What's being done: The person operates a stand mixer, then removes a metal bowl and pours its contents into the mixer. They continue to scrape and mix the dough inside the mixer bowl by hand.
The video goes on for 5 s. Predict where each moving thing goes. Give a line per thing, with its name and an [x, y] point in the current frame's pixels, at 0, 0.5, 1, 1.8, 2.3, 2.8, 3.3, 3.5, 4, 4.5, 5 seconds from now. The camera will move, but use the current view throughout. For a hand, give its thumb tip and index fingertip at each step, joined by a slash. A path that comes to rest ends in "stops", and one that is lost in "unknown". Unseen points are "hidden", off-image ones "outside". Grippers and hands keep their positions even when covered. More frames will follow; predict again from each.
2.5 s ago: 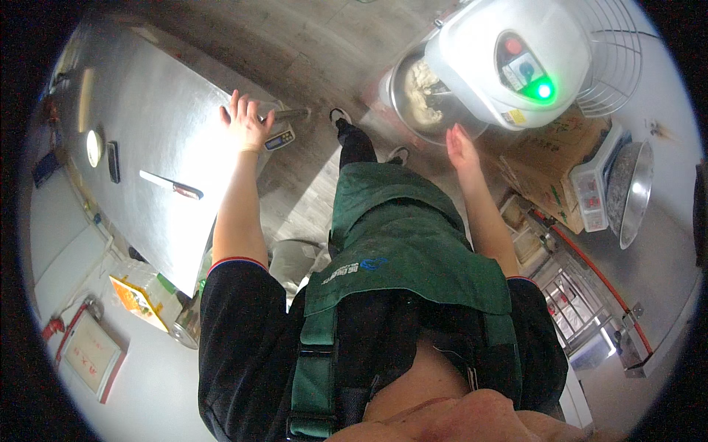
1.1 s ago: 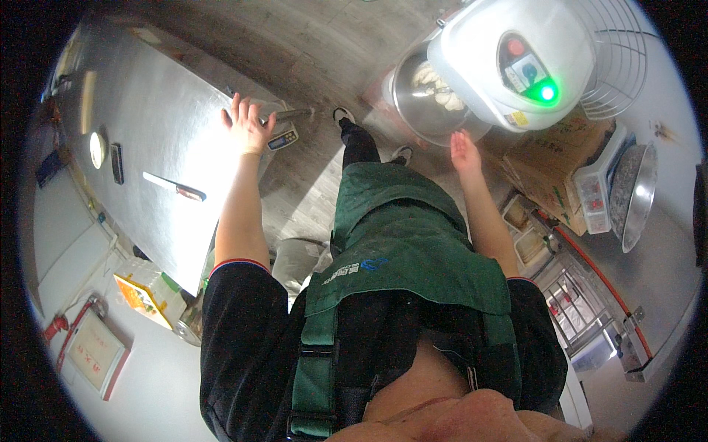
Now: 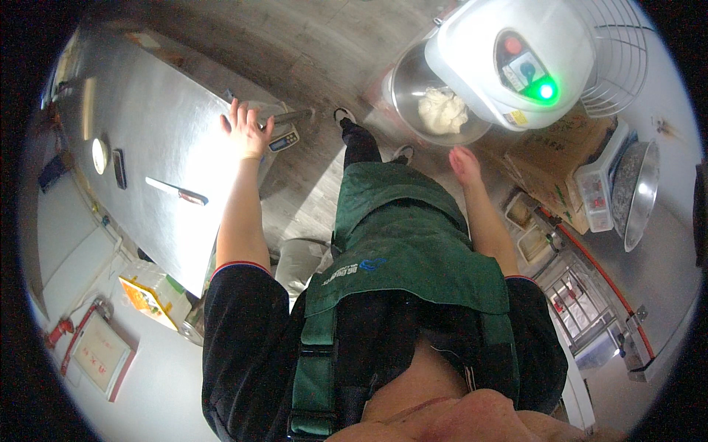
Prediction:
right hand: [456, 146]/[457, 145] [452, 133]/[450, 130] [455, 125]/[455, 121] [455, 124]/[456, 122] [459, 124]/[459, 121] [460, 126]/[460, 123] [459, 129]/[461, 127] [464, 128]/[464, 129] [458, 126]/[459, 123] stops

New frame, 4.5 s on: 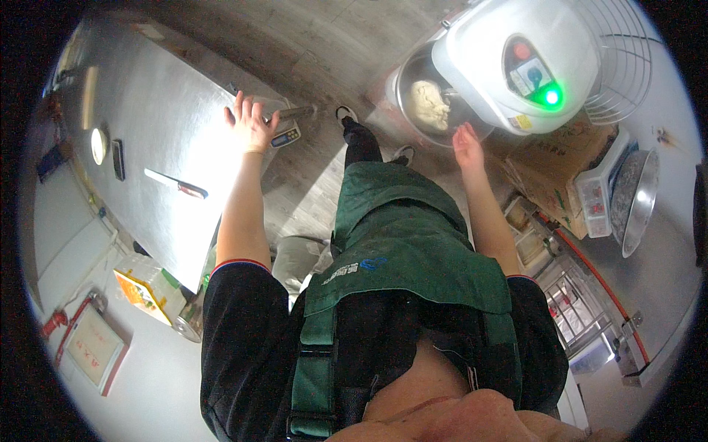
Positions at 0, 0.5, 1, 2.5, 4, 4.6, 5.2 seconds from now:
left hand: [275, 112]/[261, 103] [275, 112]/[261, 103] [275, 113]/[261, 103] [275, 112]/[262, 103] [278, 117]/[272, 98] [279, 120]/[280, 108] [279, 117]/[279, 108]
right hand: [463, 127]/[465, 123] [461, 128]/[462, 125] [457, 128]/[461, 127] [461, 132]/[463, 131] [480, 162]/[478, 157] [455, 206]/[450, 202] [457, 191]/[451, 189]

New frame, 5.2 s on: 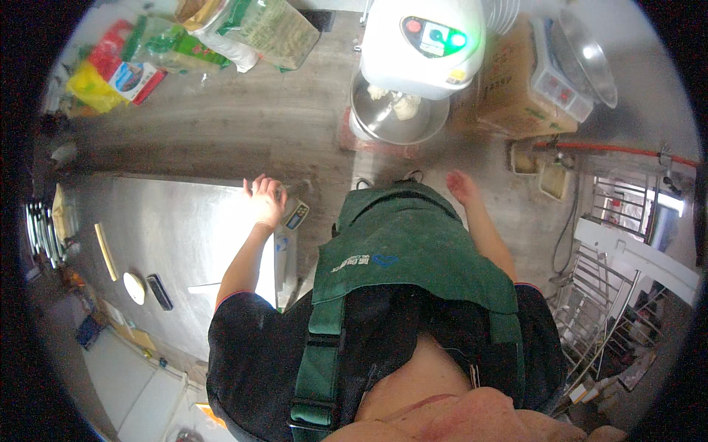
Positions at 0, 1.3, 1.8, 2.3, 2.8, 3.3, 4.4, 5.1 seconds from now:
right hand: [459, 170]/[454, 172] [463, 192]/[458, 192] [463, 184]/[457, 186] stops

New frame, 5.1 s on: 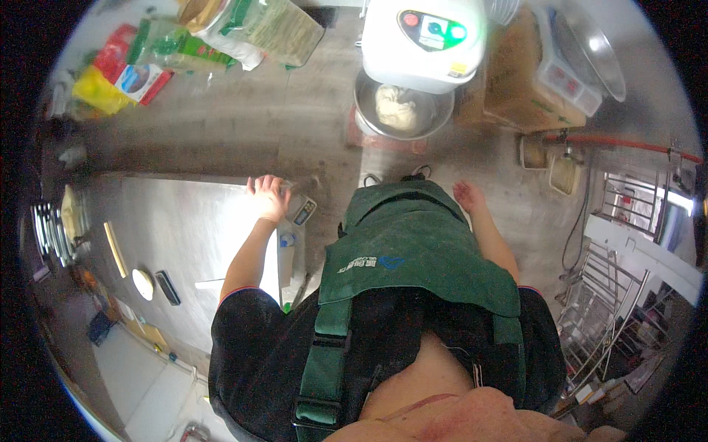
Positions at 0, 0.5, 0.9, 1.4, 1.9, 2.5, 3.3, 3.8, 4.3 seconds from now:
left hand: [288, 188]/[282, 182] [293, 177]/[281, 176] [284, 180]/[273, 172] [285, 185]/[271, 177] stops
right hand: [466, 179]/[461, 180] [440, 170]/[440, 169] [408, 149]/[414, 147] [413, 151]/[417, 144] [422, 140]/[426, 129] [419, 148]/[425, 135] [438, 149]/[438, 144] [428, 146]/[428, 136] [406, 154]/[406, 140]

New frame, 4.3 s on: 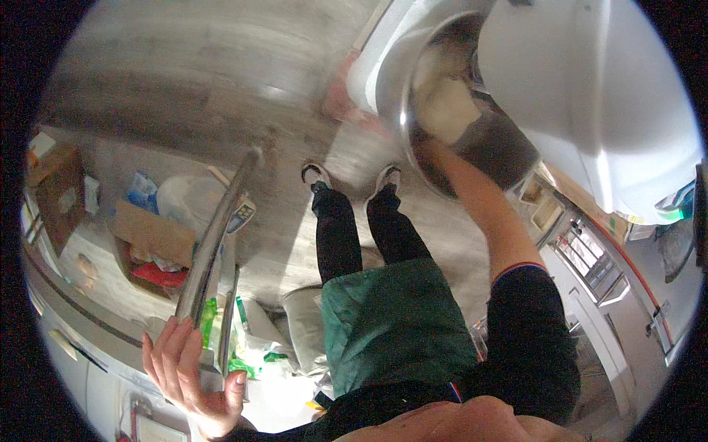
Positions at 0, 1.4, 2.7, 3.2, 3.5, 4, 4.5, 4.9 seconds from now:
right hand: [409, 157]/[412, 133] [414, 148]/[419, 134] [440, 149]/[437, 157] [453, 162]/[452, 157] [476, 153]/[481, 145] [434, 153]/[436, 135] [414, 154]/[416, 139] [412, 148]/[413, 137]

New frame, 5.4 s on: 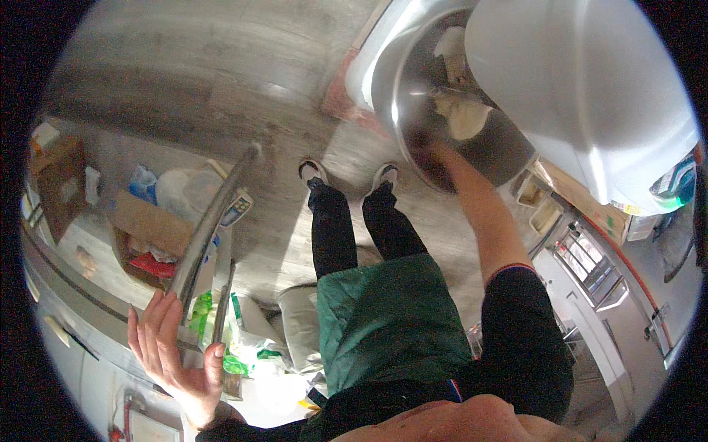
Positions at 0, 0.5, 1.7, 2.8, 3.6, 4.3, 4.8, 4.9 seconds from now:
long knife with dark handle: hidden hidden hidden hidden [136, 393] [169, 421] [401, 311] [429, 276]
left hand: [221, 341]/[170, 302] [224, 341]/[174, 302] [210, 337]/[157, 298] [217, 335]/[163, 297] [171, 364]/[149, 374] [186, 414]/[164, 409] [379, 355]/[386, 342] [403, 321]/[412, 303]
right hand: [414, 151]/[418, 145] [464, 148]/[466, 146] [465, 130]/[472, 125] [400, 130]/[398, 136] [466, 136]/[471, 145] [454, 144]/[453, 139] [457, 147]/[454, 143] [455, 155]/[454, 149]

